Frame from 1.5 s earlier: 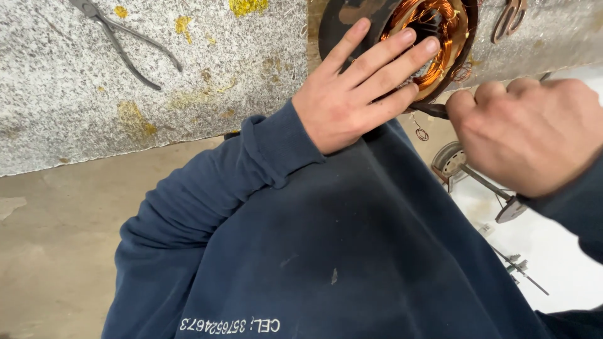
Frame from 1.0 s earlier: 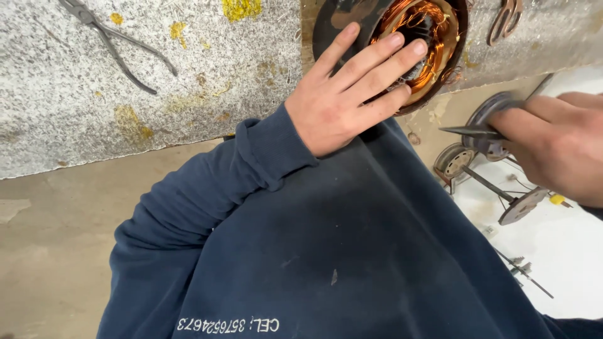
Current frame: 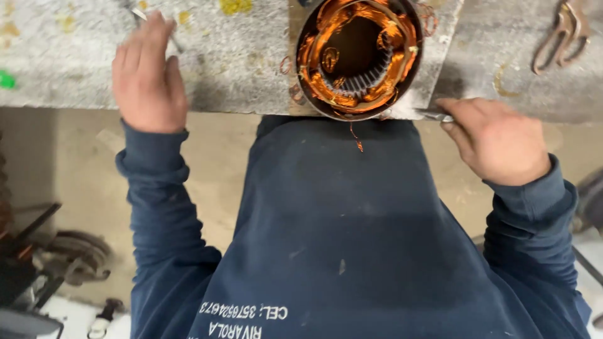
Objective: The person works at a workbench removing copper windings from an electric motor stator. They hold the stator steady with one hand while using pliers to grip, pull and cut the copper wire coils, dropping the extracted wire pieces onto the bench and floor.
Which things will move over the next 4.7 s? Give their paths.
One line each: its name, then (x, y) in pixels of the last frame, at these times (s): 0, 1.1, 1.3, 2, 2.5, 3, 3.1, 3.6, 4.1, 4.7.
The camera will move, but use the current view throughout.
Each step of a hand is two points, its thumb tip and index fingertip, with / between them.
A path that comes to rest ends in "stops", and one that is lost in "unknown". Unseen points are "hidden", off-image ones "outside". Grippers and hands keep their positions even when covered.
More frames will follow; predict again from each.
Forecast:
motor stator with copper windings: (359, 55) (341, 50) (345, 52) (327, 64) (314, 64) (331, 68) (328, 68) (319, 67) (307, 67) (304, 64)
red-handled needle-nose pliers: (445, 117) (408, 102) (415, 92) (439, 56) (417, 96) (420, 137) (422, 126) (428, 102) (400, 159) (395, 161)
left hand: (179, 61)/(182, 42) (281, 2)/outside (272, 14)/outside (246, 101)/(220, 61) (319, 116)/(330, 88) (321, 105)/(317, 101) (319, 101)/(316, 97) (311, 137)/(300, 131) (297, 131)/(300, 122) (322, 146)/(338, 127)
right hand: (442, 132)/(437, 109) (358, 104)/(387, 68) (378, 100)/(405, 72) (414, 73)/(426, 57) (377, 101)/(390, 92) (382, 136)/(396, 127) (384, 129)/(398, 120) (414, 96)/(417, 77) (421, 154)/(404, 127) (382, 166)/(379, 152)

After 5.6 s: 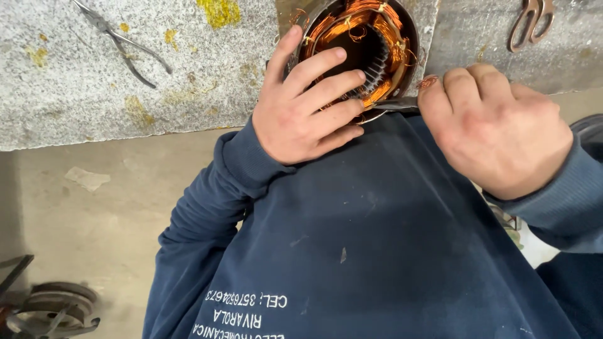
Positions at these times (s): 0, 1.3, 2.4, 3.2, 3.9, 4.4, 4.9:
motor stator with copper windings: (356, 57) (345, 53) (344, 62) (358, 49) (320, 71) (327, 77) (340, 81)
red-handled needle-nose pliers: (413, 105) (402, 101) (425, 143) (411, 135) (437, 112) (423, 102) (406, 117)
left hand: (346, 126)/(348, 107) (343, 116)/(332, 117) (339, 117)/(343, 115) (206, 75)/(211, 61) (279, 101)/(270, 83) (316, 106)/(319, 86) (307, 119)/(327, 116)
right hand: (442, 99)/(442, 84) (433, 108)/(421, 93) (427, 141)/(419, 127) (406, 147)/(391, 124) (417, 117)/(419, 97) (418, 112)/(411, 96) (424, 118)/(411, 102)

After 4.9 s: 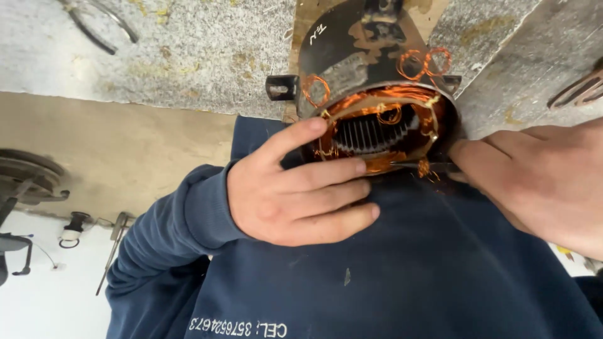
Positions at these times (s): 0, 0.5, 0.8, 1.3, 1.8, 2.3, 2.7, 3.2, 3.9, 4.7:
motor stator with copper windings: (375, 92) (390, 88) (396, 85) (404, 81) (405, 75) (404, 76) (403, 76) (399, 75) (403, 80) (398, 76)
red-handled needle-nose pliers: (443, 167) (441, 166) (434, 161) (432, 163) (447, 160) (443, 162) (491, 142) (449, 168) (437, 170) (441, 176)
left hand: (335, 193)/(363, 201) (318, 174)/(341, 177) (323, 172)/(358, 157) (333, 164)/(369, 144) (335, 162)/(372, 143) (337, 168)/(355, 165) (334, 168)/(362, 162) (339, 168)/(376, 160) (338, 172)/(376, 163) (339, 168)/(381, 159)
right hand: (464, 179)/(455, 149) (485, 183)/(487, 165) (485, 170)/(491, 159) (487, 173)/(489, 148) (506, 167)/(505, 147) (445, 183)/(475, 168) (453, 168)/(462, 152) (455, 193)/(482, 173) (448, 196)/(481, 182) (426, 197)/(449, 179)

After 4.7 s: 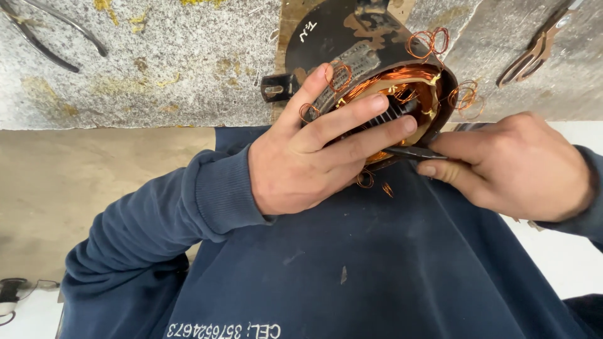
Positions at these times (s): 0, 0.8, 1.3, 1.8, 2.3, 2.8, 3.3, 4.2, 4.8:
motor stator with copper windings: (371, 80) (373, 74) (368, 68) (363, 66) (365, 67) (363, 65) (362, 63) (371, 65) (376, 72)
red-handled needle-nose pliers: (429, 154) (437, 144) (434, 141) (432, 142) (436, 141) (433, 141) (434, 143) (458, 130) (492, 157)
left hand: (341, 155)/(383, 135) (346, 151)/(379, 134) (340, 152)/(385, 122) (339, 142)/(383, 108) (342, 144)/(383, 111) (342, 141)/(386, 107) (338, 137)/(379, 107) (331, 149)/(356, 137) (359, 167)/(382, 137)
right hand: (420, 174)/(434, 157) (443, 165)/(465, 148) (444, 160)/(465, 136) (442, 159)/(466, 136) (445, 160)/(472, 140) (446, 159)/(468, 134) (443, 160)/(462, 139) (453, 149)/(453, 133) (471, 169)/(467, 162)

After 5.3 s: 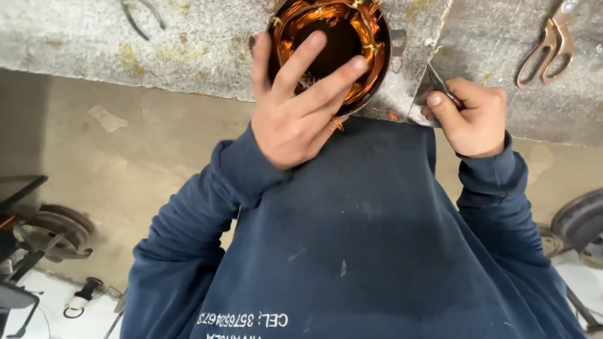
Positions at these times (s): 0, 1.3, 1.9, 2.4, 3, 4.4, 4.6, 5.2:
motor stator with copper windings: (330, 55) (350, 36) (350, 36) (356, 45) (343, 40) (369, 30) (364, 30) (360, 38)
red-handled needle-nose pliers: (443, 88) (383, 161) (448, 70) (458, 33) (505, 52) (410, 111) (401, 112) (392, 115)
left hand: (327, 115)/(340, 80) (274, 137)/(276, 127) (123, 20)/(126, 19) (277, 9)/outside (311, 123)/(334, 124) (333, 96)/(354, 95) (333, 95)/(349, 94) (333, 94)/(342, 96)
right hand: (434, 90)/(431, 97) (383, 181)/(382, 161) (411, 93)/(424, 90) (426, 41)/(435, 36) (479, 75)/(479, 46) (437, 116)/(440, 75) (432, 122)/(440, 76) (426, 116)/(439, 77)

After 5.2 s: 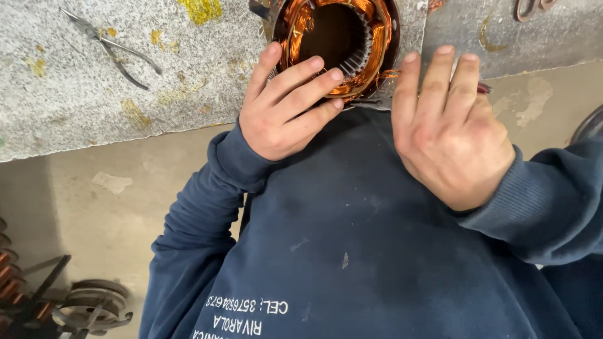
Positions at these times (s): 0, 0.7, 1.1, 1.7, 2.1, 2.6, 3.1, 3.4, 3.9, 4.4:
motor stator with copper windings: (334, 43) (313, 42) (314, 42) (359, 43) (363, 42) (360, 31) (348, 32) (350, 39) (346, 35) (338, 30)
red-handled needle-nose pliers: (386, 104) (376, 102) (371, 102) (423, 104) (424, 101) (417, 90) (403, 92) (401, 91) (395, 87) (390, 80)
left hand: (326, 102)/(334, 101) (313, 113)/(341, 106) (310, 113)/(340, 107) (345, 111)/(365, 101) (347, 111)/(365, 102) (361, 87)/(379, 80) (370, 91)/(368, 78) (365, 91)/(360, 82) (354, 91)/(362, 86) (347, 87)/(355, 82)
right hand: (420, 94)/(420, 53) (407, 96)/(417, 54) (400, 92)/(414, 52) (418, 115)/(435, 86) (417, 107)/(437, 84) (413, 102)/(435, 84) (406, 101)/(430, 87) (406, 102)/(419, 86) (397, 98)/(409, 80) (391, 93)/(407, 76)

